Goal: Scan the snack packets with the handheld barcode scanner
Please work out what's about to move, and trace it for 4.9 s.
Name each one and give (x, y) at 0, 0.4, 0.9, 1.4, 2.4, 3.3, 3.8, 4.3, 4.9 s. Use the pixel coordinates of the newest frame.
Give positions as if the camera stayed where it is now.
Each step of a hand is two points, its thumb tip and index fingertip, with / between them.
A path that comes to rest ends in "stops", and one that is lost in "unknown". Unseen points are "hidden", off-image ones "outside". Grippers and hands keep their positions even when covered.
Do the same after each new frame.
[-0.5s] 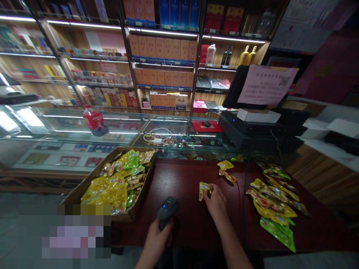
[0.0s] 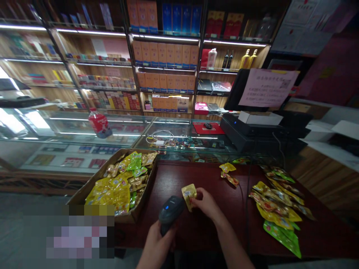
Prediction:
black handheld barcode scanner: (171, 213) (169, 214) (161, 212) (160, 213) (167, 213) (183, 218) (186, 218) (187, 219) (190, 214)
small gold snack packet: (190, 196) (195, 188) (185, 185) (118, 187) hidden hidden hidden hidden hidden
gold and red snack packet: (231, 179) (231, 179) (231, 179) (231, 179) (205, 183) (202, 190) stops
left hand: (177, 225)/(174, 232) (176, 229)/(171, 235) (168, 217)/(167, 227) (168, 219)/(165, 227) (175, 222)/(171, 229) (190, 233)/(187, 233) (191, 232)/(189, 234) (191, 232)/(190, 236) (190, 228)/(192, 227)
right hand: (192, 199)/(193, 193) (194, 193)/(198, 188) (185, 185)/(189, 179) (150, 175)/(150, 167) (208, 183)/(205, 181) (204, 186)/(200, 186) (204, 185)/(201, 192) unknown

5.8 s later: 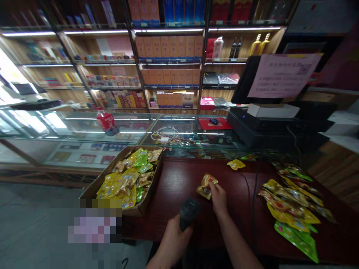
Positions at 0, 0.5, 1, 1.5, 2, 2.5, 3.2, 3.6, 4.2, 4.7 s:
black handheld barcode scanner: (189, 211) (176, 213) (180, 211) (180, 210) (181, 207) (180, 207) (179, 204) (183, 195) (184, 192) (176, 202)
gold and red snack packet: (207, 186) (137, 178) hidden hidden hidden hidden hidden hidden hidden hidden
small yellow snack packet: (236, 164) (236, 164) (234, 164) (204, 179) (199, 180) (199, 176) (200, 174) (199, 174) (198, 173) (201, 174)
left hand: (190, 227)/(190, 227) (185, 220)/(182, 222) (187, 219)/(184, 223) (187, 219)/(183, 222) (187, 219)/(183, 223) (187, 219)/(183, 223) (187, 213)/(182, 223) (191, 203)/(187, 212) (192, 200)/(189, 205) (183, 210)/(180, 216)
right hand: (208, 181)/(206, 186) (136, 176)/(136, 172) (227, 166)/(233, 162) (207, 184)/(213, 171) (207, 181)/(207, 178) (202, 181)/(205, 173) (200, 182)/(201, 176) (200, 184)/(199, 176) (200, 183)/(199, 176) (201, 182)/(202, 176)

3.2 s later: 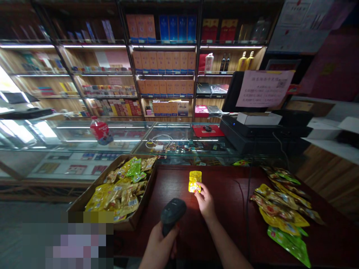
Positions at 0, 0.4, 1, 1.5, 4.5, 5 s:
black handheld barcode scanner: (173, 214) (177, 204) (178, 201) (171, 212) hidden hidden
green snack packet: (241, 163) (241, 163) (241, 163) (241, 163) hidden (204, 183)
left hand: (181, 223)/(176, 235) (185, 212)/(181, 222) (187, 209)/(184, 214) (177, 220)/(175, 227) unknown

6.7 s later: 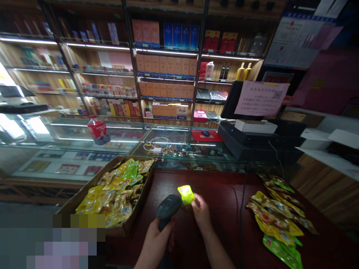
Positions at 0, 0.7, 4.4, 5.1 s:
black handheld barcode scanner: (169, 209) (169, 209) (161, 231) (161, 229)
green snack packet: (186, 195) (187, 196) (107, 195) (107, 195)
left hand: (178, 218)/(173, 231) (176, 220)/(173, 229) (170, 237)/(169, 238) (165, 243)/(163, 244)
right hand: (193, 201)/(190, 195) (193, 202)/(190, 196) (192, 199)/(200, 191) (192, 200)/(190, 201)

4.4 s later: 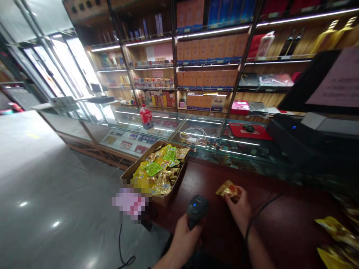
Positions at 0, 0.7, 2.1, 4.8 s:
black handheld barcode scanner: (197, 210) (198, 209) (205, 220) hidden
gold foil snack packet: (228, 190) (225, 189) (220, 195) hidden
pile of assorted snack packets: (340, 239) (340, 239) (340, 239) (323, 209)
left hand: (206, 219)/(203, 219) (202, 222)/(199, 222) (208, 239)/(207, 238) unknown
right hand: (229, 194)/(238, 188) (229, 194)/(226, 194) (223, 194)/(226, 186) outside

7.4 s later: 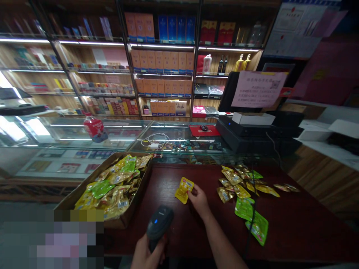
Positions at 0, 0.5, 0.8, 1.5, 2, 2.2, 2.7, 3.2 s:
yellow snack packet: (184, 190) (183, 191) (183, 191) (185, 189) (133, 159) hidden hidden hidden
gold foil snack packet: (225, 194) (225, 194) (225, 194) (225, 194) (225, 194) (225, 194) (221, 194) (199, 195)
right hand: (186, 190)/(186, 185) (185, 190)/(185, 186) (185, 191)/(185, 187) (189, 190)/(192, 184) (136, 158)/(140, 153) (142, 165)/(143, 160) (212, 198)/(215, 191) (206, 187)/(212, 182)

